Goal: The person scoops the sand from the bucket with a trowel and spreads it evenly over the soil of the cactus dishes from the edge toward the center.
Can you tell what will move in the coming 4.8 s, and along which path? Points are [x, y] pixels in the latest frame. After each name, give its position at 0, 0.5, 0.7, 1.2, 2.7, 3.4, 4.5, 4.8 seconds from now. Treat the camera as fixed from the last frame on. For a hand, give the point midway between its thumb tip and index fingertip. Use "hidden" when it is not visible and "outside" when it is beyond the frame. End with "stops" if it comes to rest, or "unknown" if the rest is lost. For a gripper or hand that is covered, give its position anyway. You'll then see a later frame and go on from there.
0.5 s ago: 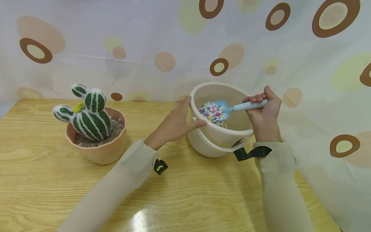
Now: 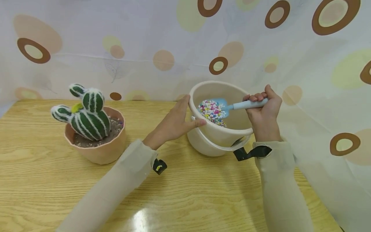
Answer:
light blue trowel: [232, 106] [232, 102] [233, 101] [232, 101] [207, 101] [192, 101] [164, 99] [158, 102]
left hand: [203, 108] [202, 108] [203, 108] [202, 107] [168, 108] [158, 112] [155, 130] [153, 136]
right hand: [267, 91] [270, 92] [272, 92] [271, 93] [248, 90] [232, 88] [204, 83] [198, 85]

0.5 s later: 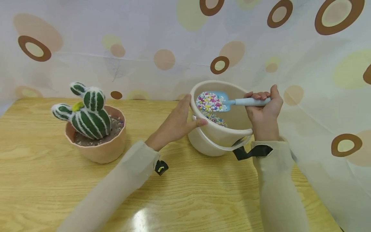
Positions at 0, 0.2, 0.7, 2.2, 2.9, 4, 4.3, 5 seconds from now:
light blue trowel: [234, 102] [235, 100] [234, 101] [209, 101] [193, 100] [165, 98] [159, 101] [153, 111]
left hand: [203, 107] [205, 108] [204, 107] [169, 107] [159, 111] [156, 130] [154, 135] [134, 151]
right hand: [272, 92] [274, 92] [273, 93] [250, 90] [234, 88] [206, 82] [200, 84] [193, 94]

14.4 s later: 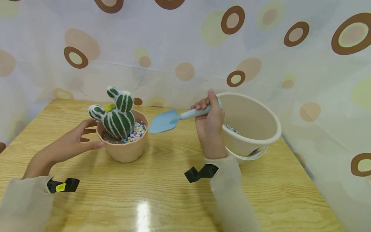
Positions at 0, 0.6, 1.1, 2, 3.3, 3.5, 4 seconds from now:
light blue trowel: [183, 116] [192, 115] [200, 113] [214, 112] [244, 113] [252, 112] [269, 111]
left hand: [109, 130] [107, 140] [116, 152] [148, 149] [175, 132] [180, 130] [192, 130]
right hand: [213, 98] [222, 97] [232, 94] [247, 94] [287, 95] [295, 94] [312, 92]

